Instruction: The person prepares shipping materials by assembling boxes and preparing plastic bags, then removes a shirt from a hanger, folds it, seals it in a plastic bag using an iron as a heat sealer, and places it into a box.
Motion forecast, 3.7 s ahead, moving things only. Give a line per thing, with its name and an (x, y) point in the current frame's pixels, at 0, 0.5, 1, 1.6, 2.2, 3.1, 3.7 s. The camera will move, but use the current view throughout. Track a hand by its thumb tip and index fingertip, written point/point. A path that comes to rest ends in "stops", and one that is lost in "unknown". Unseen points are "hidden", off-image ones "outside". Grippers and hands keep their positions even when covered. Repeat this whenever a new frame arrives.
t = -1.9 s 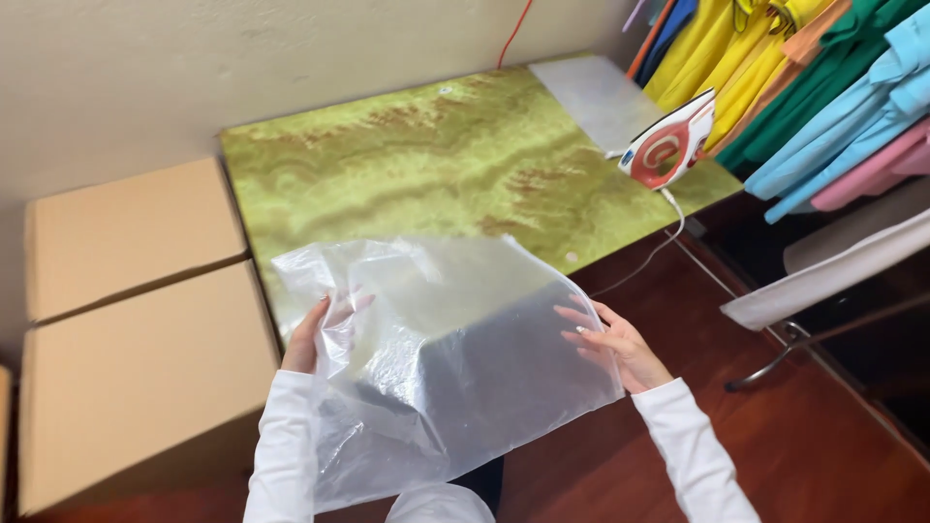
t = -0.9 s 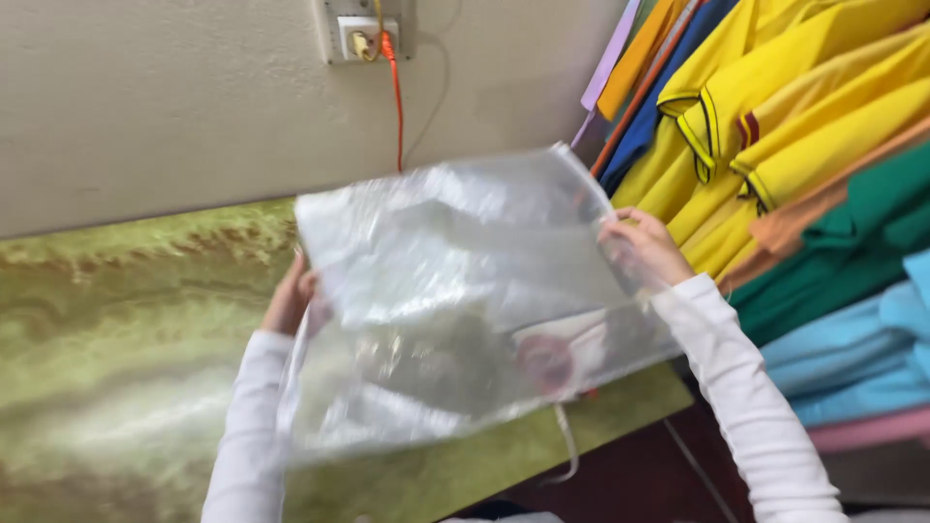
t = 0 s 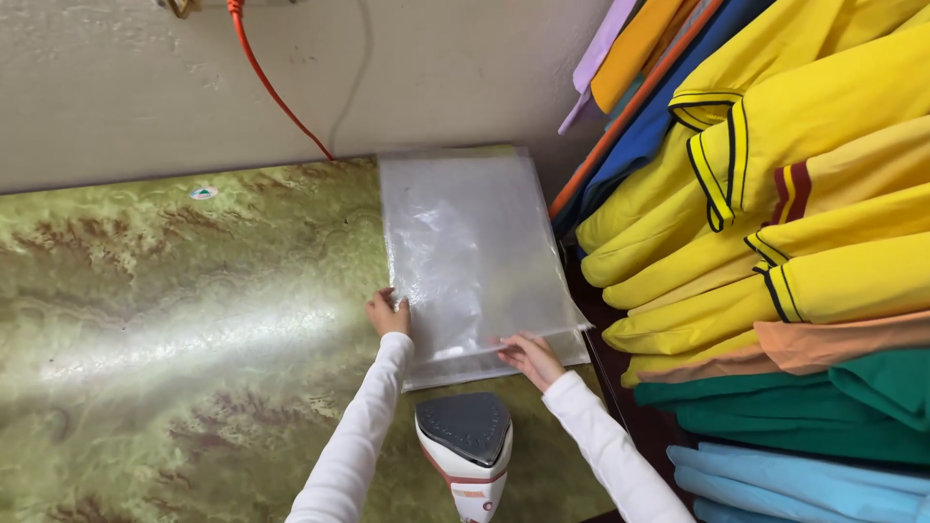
clear plastic zip bag: (477, 250) (484, 266) (464, 253) (462, 265) stops
red and white iron: (468, 453) (468, 453) (468, 453) (468, 453) (481, 459) outside outside
left hand: (407, 299)/(393, 293) (411, 323)/(400, 328) (401, 305)/(392, 311) (392, 322)/(386, 322) (352, 392)/(363, 389) (280, 421)/(294, 414) outside
right hand: (502, 341)/(508, 340) (523, 360)/(523, 377) (544, 329)/(536, 342) (534, 397)/(522, 403) (480, 504)/(501, 465) outside outside

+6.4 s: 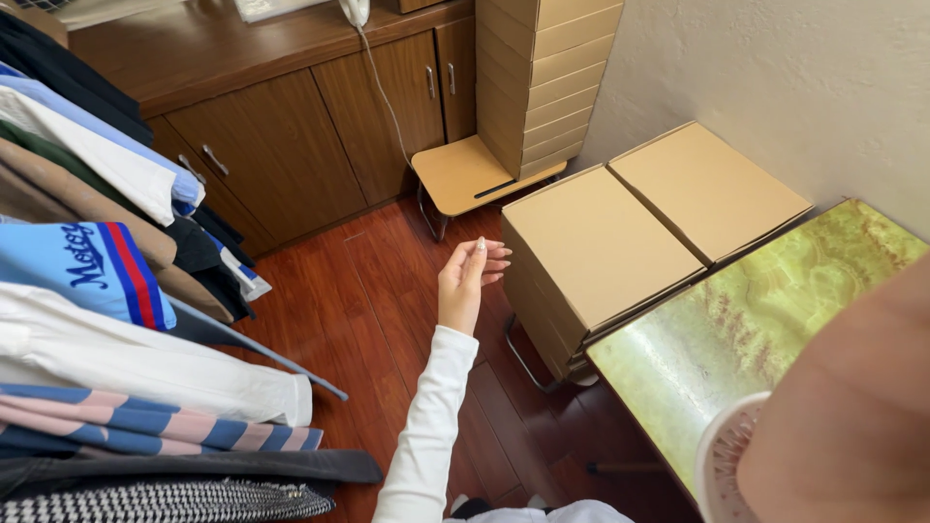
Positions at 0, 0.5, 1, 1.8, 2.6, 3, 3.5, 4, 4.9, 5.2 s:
flat cardboard box with hinged lid: (600, 247) (600, 247) (600, 247) (600, 247) (578, 273) (579, 262) (527, 183) (595, 184) outside outside
left hand: (479, 241)/(495, 244) (486, 248)/(501, 251) (468, 264)/(479, 264) (490, 188)/(497, 194) (530, 206)/(523, 209) (531, 196)/(524, 204) (461, 141)/(455, 148) (482, 130)/(477, 141) (791, 405)/(767, 402) (867, 417)/(832, 413)

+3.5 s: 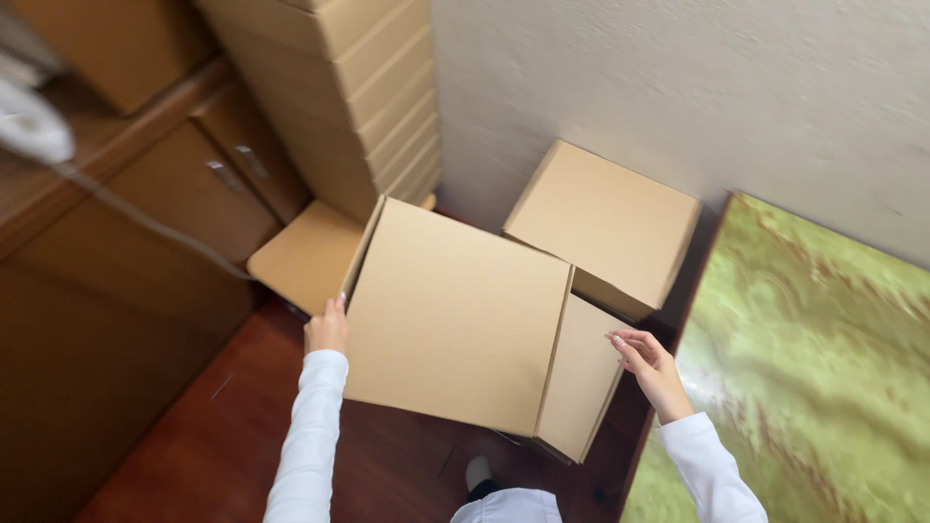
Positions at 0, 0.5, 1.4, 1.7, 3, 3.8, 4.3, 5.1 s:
flat cardboard box with hinged lid: (453, 315) (619, 410) outside outside outside outside outside outside
left hand: (343, 302)/(337, 309) (401, 363)/(398, 372) outside/(849, 520) outside/(883, 478) outside (894, 423)/(856, 407) (880, 446)/(839, 428) outside
right hand: (614, 339)/(614, 332) (747, 477)/(744, 417) outside outside outside outside outside outside

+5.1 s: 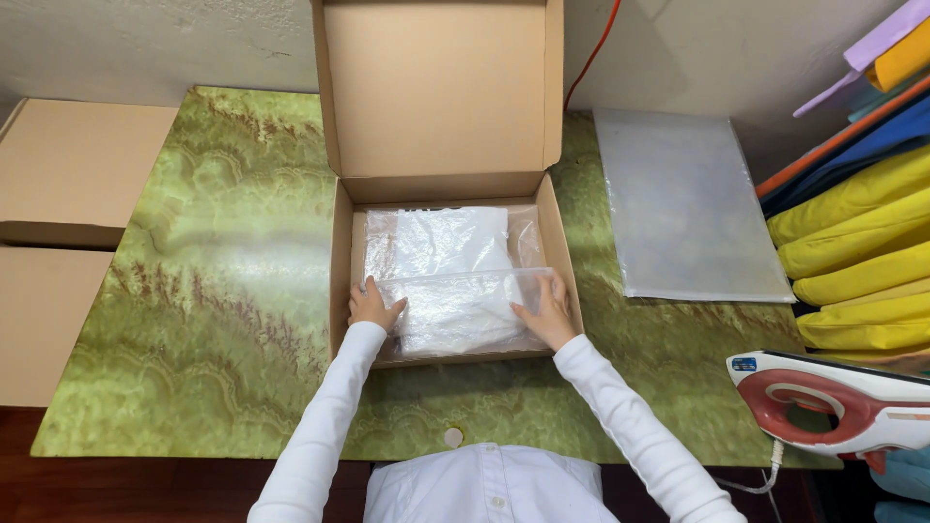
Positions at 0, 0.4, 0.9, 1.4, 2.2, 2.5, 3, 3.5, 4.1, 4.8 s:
clear plastic zip bag: (455, 283) (454, 283) (453, 283) (445, 282) (455, 286) (453, 285) (453, 277) (504, 227) (492, 234) (402, 228)
white short-sleeved shirt: (453, 273) (453, 273) (453, 273) (453, 273) (453, 273) (451, 272) (451, 262) (472, 230) (583, 219) (614, 212)
left hand: (401, 299)/(371, 279) (385, 292)/(365, 274) (464, 300)/(467, 288) (476, 302)/(468, 278) (433, 267)/(435, 261) (395, 281)/(389, 255) (325, 283)/(326, 266) (365, 212)/(357, 213) (372, 190)/(369, 193) (360, 196)/(333, 171)
right hand: (511, 306)/(531, 282) (540, 273)/(553, 258) (552, 287)/(552, 280) (560, 292)/(558, 287) (458, 323)/(449, 291) (458, 358)/(433, 293) (453, 311)/(437, 288) (500, 207)/(499, 189) (656, 204)/(643, 203) (624, 211)/(652, 183)

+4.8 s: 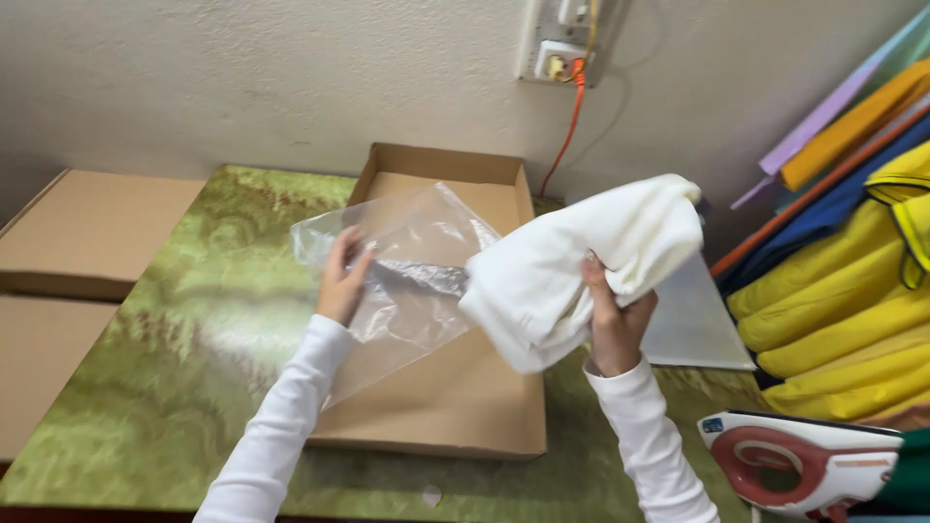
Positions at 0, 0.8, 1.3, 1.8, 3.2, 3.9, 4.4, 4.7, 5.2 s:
clear plastic zip bag: (400, 283) (385, 302) (385, 302) hidden hidden hidden hidden hidden hidden
white short-sleeved shirt: (578, 269) outside outside hidden outside hidden hidden outside hidden
left hand: (368, 252)/(346, 232) outside outside unknown
right hand: (581, 261)/(601, 241) outside outside outside outside outside outside outside outside

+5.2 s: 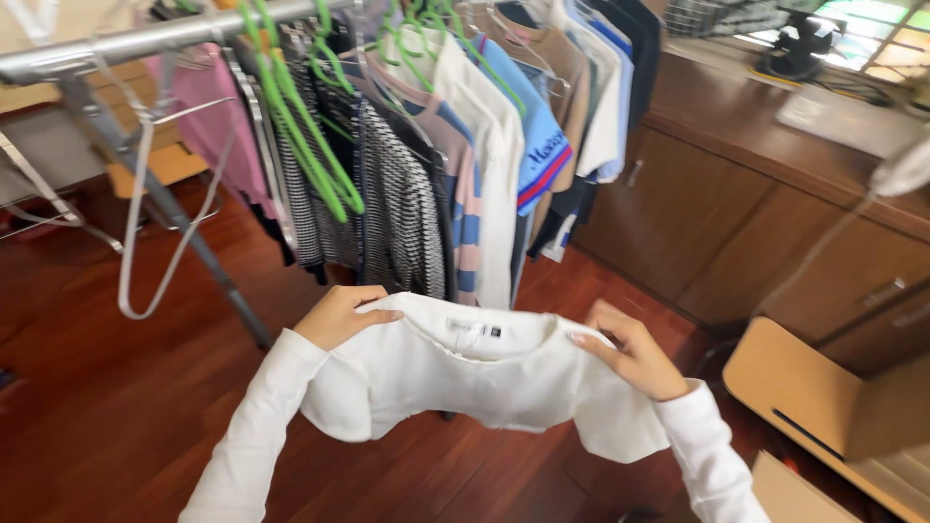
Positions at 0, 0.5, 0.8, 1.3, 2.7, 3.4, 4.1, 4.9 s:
white short-sleeved shirt: (480, 375) (374, 368) (312, 331) (291, 269) (420, 402) (475, 384) (513, 406) (470, 324)
green plastic hanger: (308, 123) (308, 123) (308, 123) (312, 107) (544, 287) (538, 324) (515, 302) (409, 198)
left hand: (399, 318)/(390, 313) (304, 313)/(294, 306) (270, 279)/(262, 272) (272, 237)/(265, 234) (458, 341)/(455, 332) (412, 318)/(402, 322) (444, 320)/(435, 308) (373, 190)/(377, 192)
right hand: (575, 341)/(579, 347) (413, 252)/(417, 255) (359, 195)/(366, 168) (346, 159)/(353, 172) (574, 319)/(551, 356) (550, 328)/(578, 339) (543, 328)/(546, 328) (468, 256)/(470, 274)

